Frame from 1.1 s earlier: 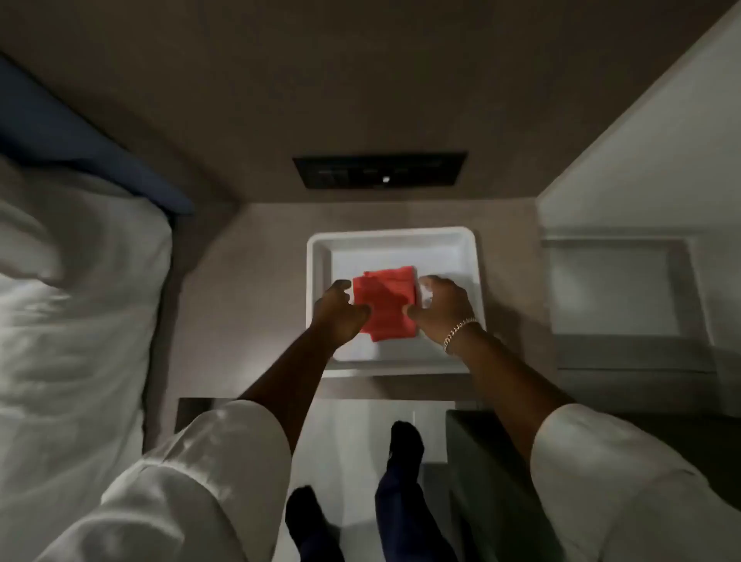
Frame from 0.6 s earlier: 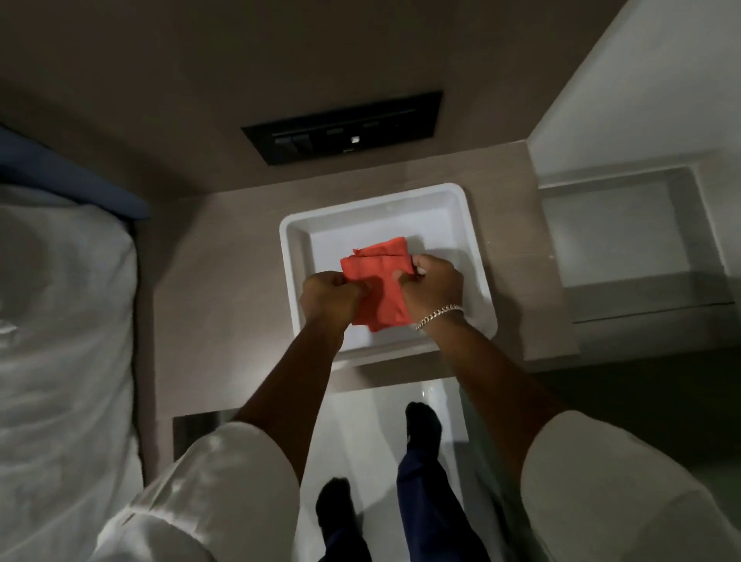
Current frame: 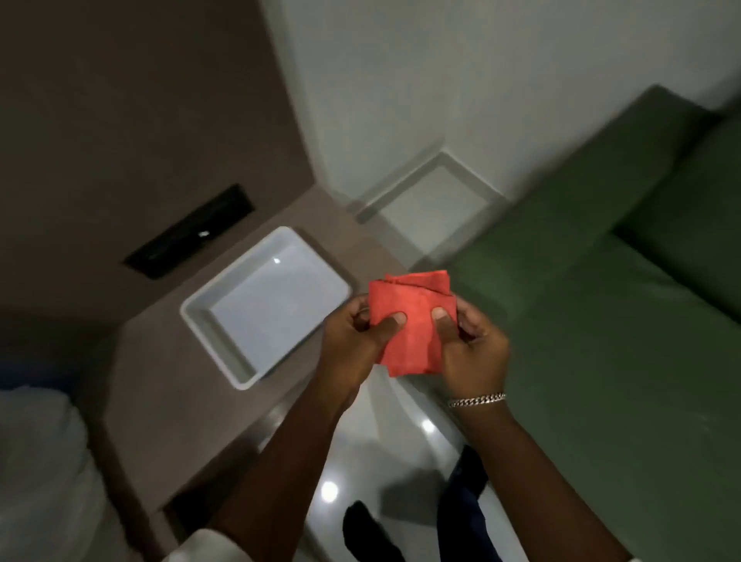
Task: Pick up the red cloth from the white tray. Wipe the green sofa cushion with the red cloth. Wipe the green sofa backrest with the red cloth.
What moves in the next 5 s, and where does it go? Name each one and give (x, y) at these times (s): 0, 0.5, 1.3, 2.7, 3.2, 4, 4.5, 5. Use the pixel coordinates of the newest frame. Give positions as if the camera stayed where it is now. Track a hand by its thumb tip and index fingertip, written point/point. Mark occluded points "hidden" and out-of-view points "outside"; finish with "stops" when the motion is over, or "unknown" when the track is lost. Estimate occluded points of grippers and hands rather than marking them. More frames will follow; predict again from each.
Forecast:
red cloth: (413, 322) (669, 469) (689, 413) outside outside outside outside outside
left hand: (400, 318)/(393, 299) (644, 452)/(630, 421) (609, 404)/(619, 363) outside outside outside outside outside
right hand: (437, 311)/(440, 295) (702, 469)/(696, 452) (664, 427)/(679, 400) outside outside outside outside outside

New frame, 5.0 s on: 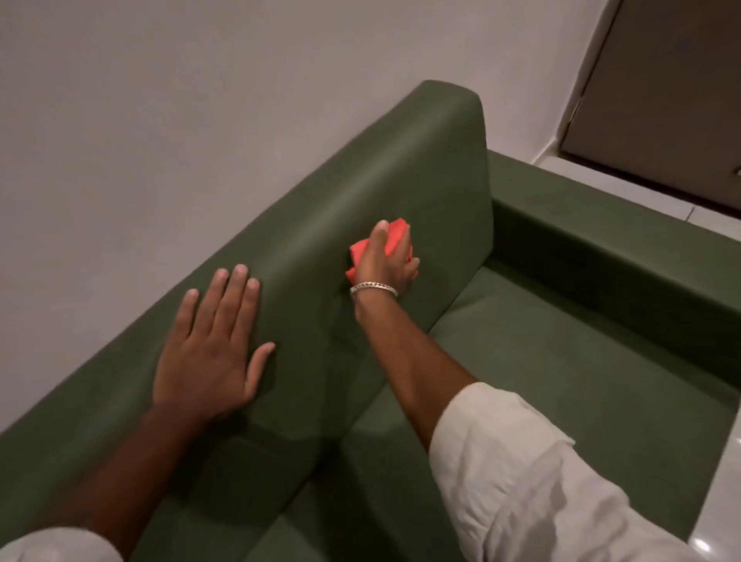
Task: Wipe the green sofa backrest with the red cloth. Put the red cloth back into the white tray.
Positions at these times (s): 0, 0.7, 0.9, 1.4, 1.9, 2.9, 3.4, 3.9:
red cloth: (377, 249) (400, 239) (343, 301) (177, 441) outside hidden hidden hidden
left hand: (264, 343)/(244, 282) (263, 345)/(245, 282) (227, 358)/(200, 291) outside outside unknown
right hand: (379, 225)/(398, 227) (396, 224)/(414, 228) (334, 277)/(368, 279) (150, 435)/(209, 390) outside unknown

